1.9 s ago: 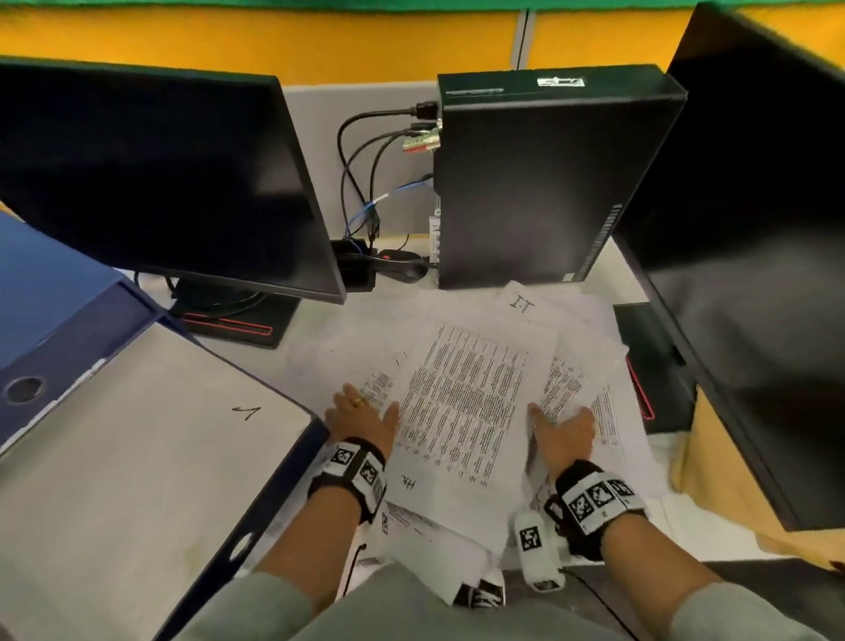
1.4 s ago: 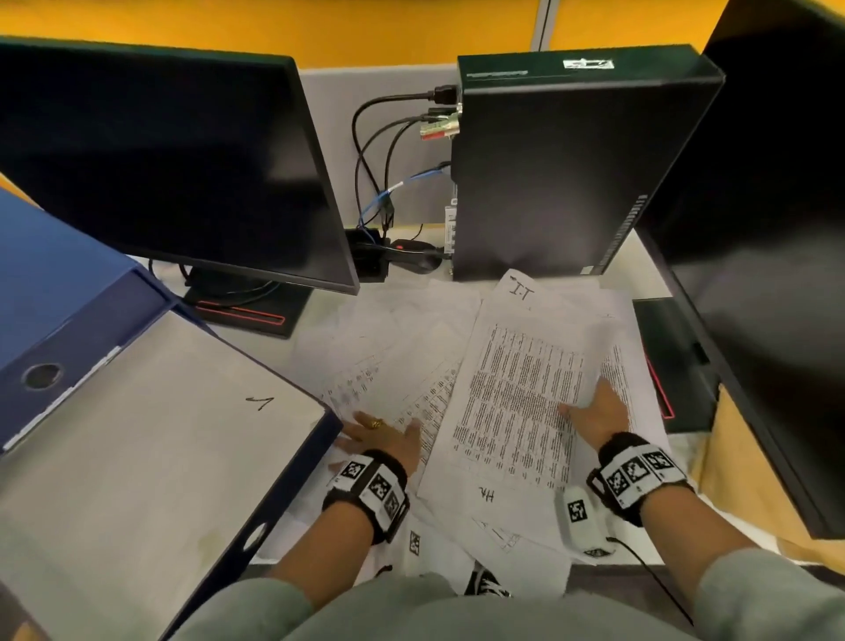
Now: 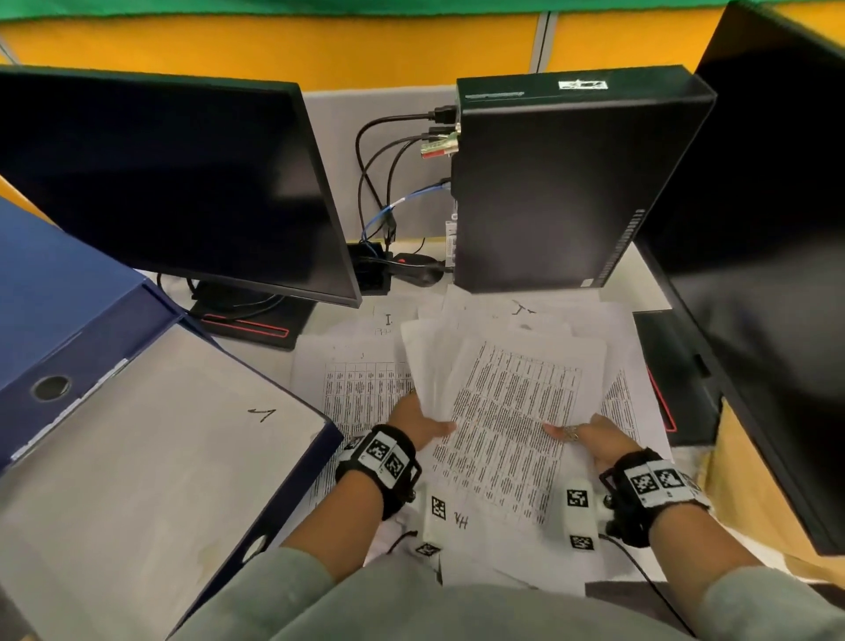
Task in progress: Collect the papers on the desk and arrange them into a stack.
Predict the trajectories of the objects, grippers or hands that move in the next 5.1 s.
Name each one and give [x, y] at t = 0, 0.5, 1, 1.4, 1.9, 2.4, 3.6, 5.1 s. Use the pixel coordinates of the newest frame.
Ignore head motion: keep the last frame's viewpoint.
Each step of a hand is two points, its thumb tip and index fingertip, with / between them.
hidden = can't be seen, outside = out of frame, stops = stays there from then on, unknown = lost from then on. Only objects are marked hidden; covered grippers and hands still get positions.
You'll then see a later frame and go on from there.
stack of printed papers: [504, 430] [527, 352] [562, 234] [549, 288] [533, 273] [529, 305] [520, 295] [565, 414]
printed table sheets: [359, 390] [359, 390] [359, 390] hidden hidden hidden hidden [420, 398]

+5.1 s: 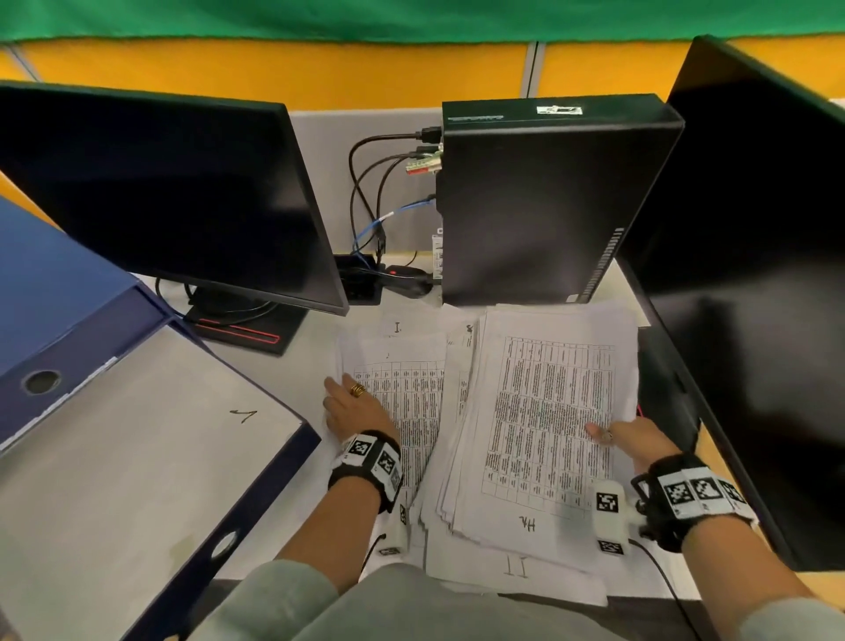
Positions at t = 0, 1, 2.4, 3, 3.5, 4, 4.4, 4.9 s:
stack of printed papers: [544, 426] [551, 378] [554, 423] [556, 407] [547, 396] [562, 245] [506, 349] [538, 320]
printed table sheets: [396, 403] [427, 282] hidden hidden hidden hidden hidden hidden
left hand: [385, 418]/[341, 376] [352, 257]/[347, 233] [461, 411]/[440, 419] [411, 380]/[396, 376] [438, 401]/[427, 396] [489, 334]/[451, 285] [449, 371]/[442, 326] [486, 362]/[469, 321]
right hand: [583, 429]/[605, 435] [603, 384]/[613, 385] [585, 443]/[592, 443] [585, 428]/[588, 414] [578, 412]/[575, 396] [584, 288]/[611, 261] [555, 368]/[601, 294] [575, 364]/[588, 328]

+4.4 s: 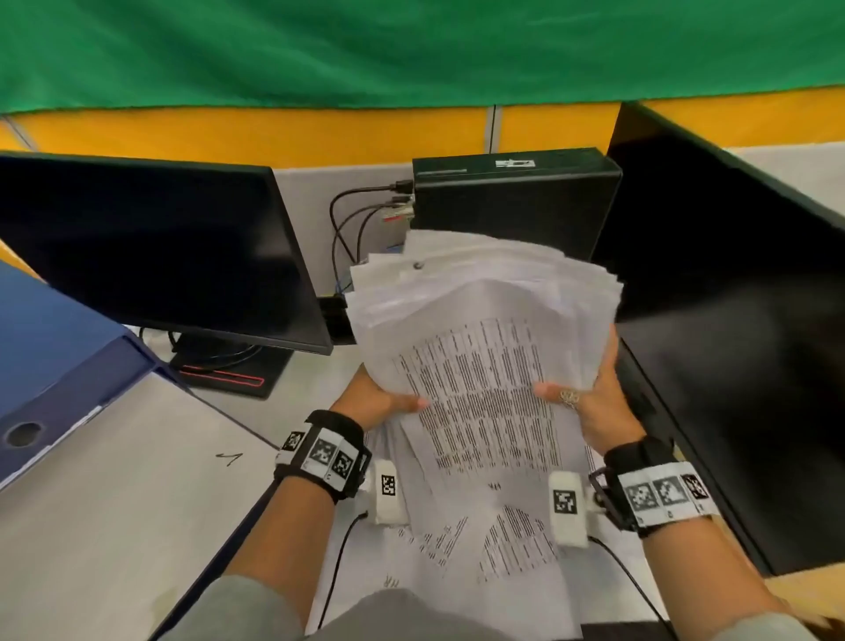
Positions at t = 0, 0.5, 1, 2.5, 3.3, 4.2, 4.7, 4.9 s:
stack of printed papers: [482, 377] [508, 348] [542, 327] [552, 315] [560, 325] [537, 406] [504, 447] [501, 407]
printed sheets marked Admin: [357, 416] [357, 416] [372, 418] [392, 384] [387, 314] [399, 399] hidden hidden
left hand: [430, 401]/[421, 358] [464, 390]/[446, 352] [407, 446]/[381, 406] [381, 420]/[364, 411] [348, 374]/[341, 342] [406, 444]/[389, 442] [456, 439]/[424, 430] [446, 426]/[425, 399]
right hand: [528, 392]/[565, 321] [544, 387]/[554, 353] [594, 352]/[602, 352] [587, 348]/[598, 330] [586, 362]/[584, 362] [572, 427]/[569, 421] [539, 454]/[553, 452] [536, 425]/[543, 412]

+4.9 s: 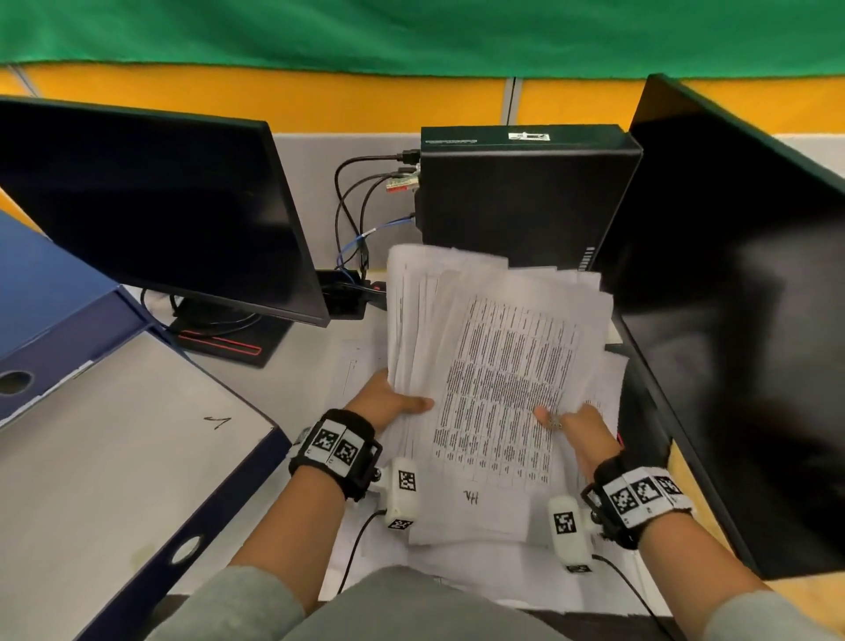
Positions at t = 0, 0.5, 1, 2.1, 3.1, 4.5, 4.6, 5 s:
stack of printed papers: [495, 390] [482, 330] [474, 321] [449, 344] [371, 283] [398, 337] [399, 335] [409, 332]
printed sheets with large ADMIN heading: hidden hidden hidden hidden [481, 369] [527, 376] [527, 367] [541, 317]
left hand: [437, 405]/[419, 377] [399, 375]/[408, 339] [413, 322]/[392, 300] [396, 349]/[386, 327] [312, 292]/[291, 289] [349, 331]/[333, 331] [350, 333]/[334, 332] [362, 333]/[348, 335]
right hand: [530, 411]/[539, 399] [518, 351]/[526, 318] [512, 345]/[519, 326] [539, 352]/[580, 347] [443, 447]/[471, 456] [556, 428]/[560, 410] [576, 404]/[570, 390] [597, 331]/[594, 317]

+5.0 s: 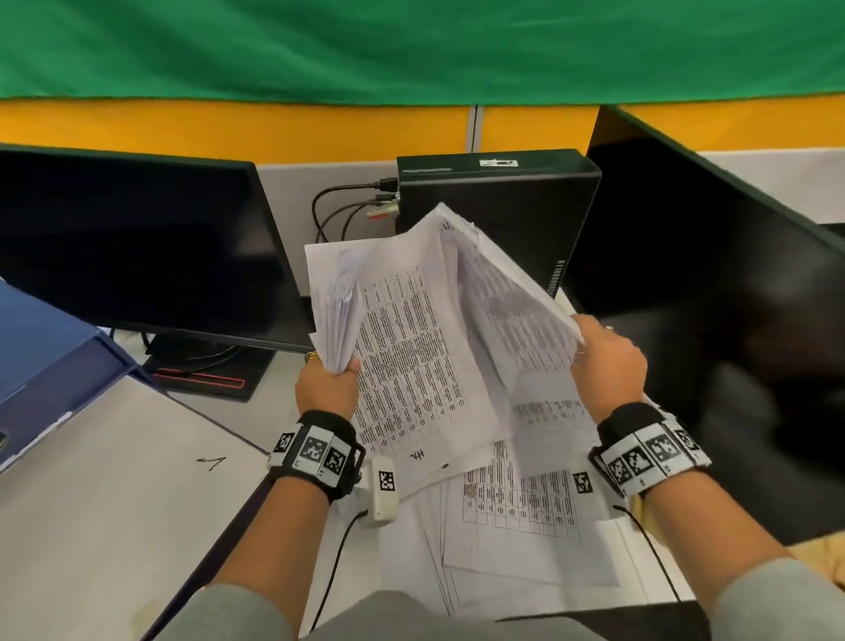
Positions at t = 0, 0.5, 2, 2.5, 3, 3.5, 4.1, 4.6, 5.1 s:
stack of printed papers: [400, 354] [367, 353] hidden [481, 292] [501, 287] [486, 322] [486, 315] stops
printed sheets with large ADMIN heading: [526, 330] [511, 211] hidden [512, 261] hidden hidden hidden hidden hidden
right hand: [578, 340]/[573, 328] [575, 272]/[570, 240] unknown

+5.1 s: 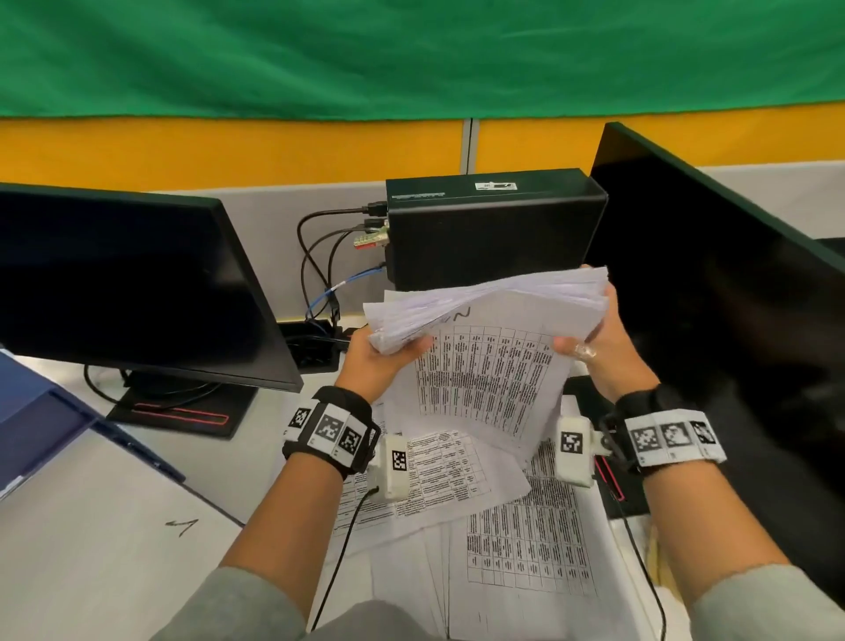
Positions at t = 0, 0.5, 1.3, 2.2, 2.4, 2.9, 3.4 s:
stack of printed papers: [486, 357] [487, 346] [467, 338] [530, 369] [547, 359] [529, 339] [556, 323]
printed table sheet marked ADMIN: [425, 476] [425, 476] [425, 476] [390, 452] [385, 454] [433, 481] [482, 509]
left hand: [428, 343]/[422, 308] [442, 343]/[415, 308] [430, 366]/[400, 353] [368, 506]/[410, 453] [372, 472]/[385, 453] [421, 478]/[406, 437] [415, 478]/[373, 475]
right hand: [539, 335]/[557, 284] [524, 349]/[530, 307] [502, 352]/[509, 333] [567, 378]/[572, 357] [586, 373]/[591, 347] [571, 360]/[579, 334] [593, 343]/[601, 315]

